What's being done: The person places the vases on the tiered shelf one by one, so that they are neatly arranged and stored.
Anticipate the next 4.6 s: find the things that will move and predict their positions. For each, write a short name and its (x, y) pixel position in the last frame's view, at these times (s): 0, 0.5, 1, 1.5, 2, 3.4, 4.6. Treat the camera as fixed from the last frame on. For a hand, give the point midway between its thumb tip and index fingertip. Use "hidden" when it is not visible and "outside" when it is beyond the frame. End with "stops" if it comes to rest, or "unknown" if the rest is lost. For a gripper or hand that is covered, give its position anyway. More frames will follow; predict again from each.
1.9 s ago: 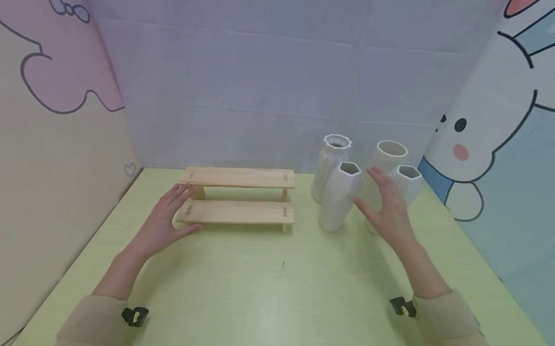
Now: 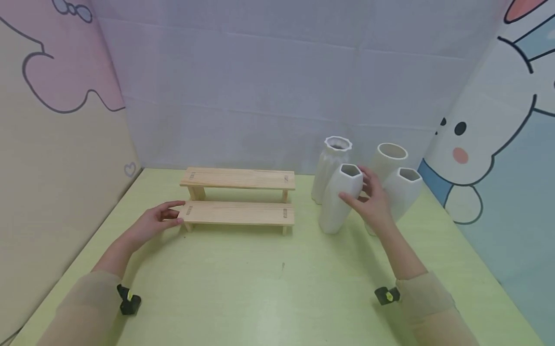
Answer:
white faceted vase with pentagonal mouth: (340, 199) (340, 200) (339, 203) (332, 199) (316, 184) (253, 167) (216, 175)
right hand: (348, 180) (349, 180) (345, 182) (339, 174) (321, 159) (253, 140) (212, 153)

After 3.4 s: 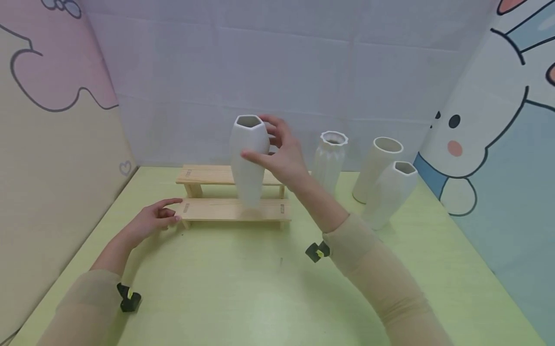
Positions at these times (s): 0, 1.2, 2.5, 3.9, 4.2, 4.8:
white faceted vase with pentagonal mouth: (249, 162) (212, 172) (198, 177) stops
right hand: (249, 135) (208, 149) (191, 154) (214, 154) (225, 156) (256, 166)

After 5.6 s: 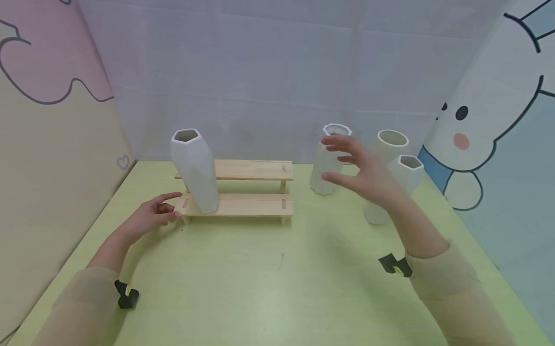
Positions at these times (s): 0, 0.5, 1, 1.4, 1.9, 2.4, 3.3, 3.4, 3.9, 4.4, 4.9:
white faceted vase with pentagonal mouth: (403, 179) (403, 179) (403, 179) (403, 179) (403, 179) (403, 179) (403, 179) (403, 179) (390, 190) (386, 188) (383, 186)
right hand: (321, 158) (356, 159) (391, 157) (405, 156) (413, 162) (410, 167) (406, 169) (406, 169) (406, 168) (405, 166) (401, 164)

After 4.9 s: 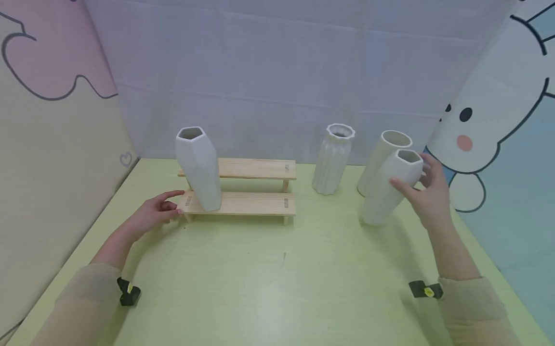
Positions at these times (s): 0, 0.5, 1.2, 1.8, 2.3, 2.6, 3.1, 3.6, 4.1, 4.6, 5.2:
white faceted vase with pentagonal mouth: (391, 186) (385, 182) (365, 173) (345, 167) (325, 164) (314, 162) (297, 167) (280, 171) (272, 172) stops
right hand: (404, 165) (398, 158) (378, 150) (355, 142) (333, 140) (320, 139) (301, 144) (283, 151) (272, 152) stops

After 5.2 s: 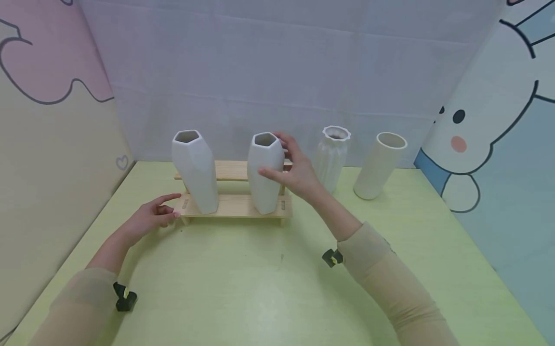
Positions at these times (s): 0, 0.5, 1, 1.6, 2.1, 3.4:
right hand: (264, 152) (270, 150) (284, 144) (321, 129) (340, 123) (340, 136)

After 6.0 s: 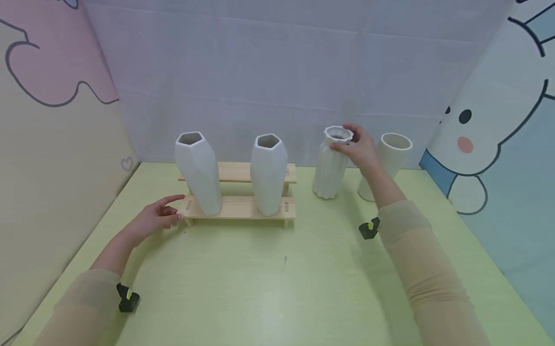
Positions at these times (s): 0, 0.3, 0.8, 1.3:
white ribbed vase with scalloped rim: (332, 163) (331, 160) (328, 151) (322, 138)
right hand: (337, 135) (336, 130) (333, 119) (327, 105)

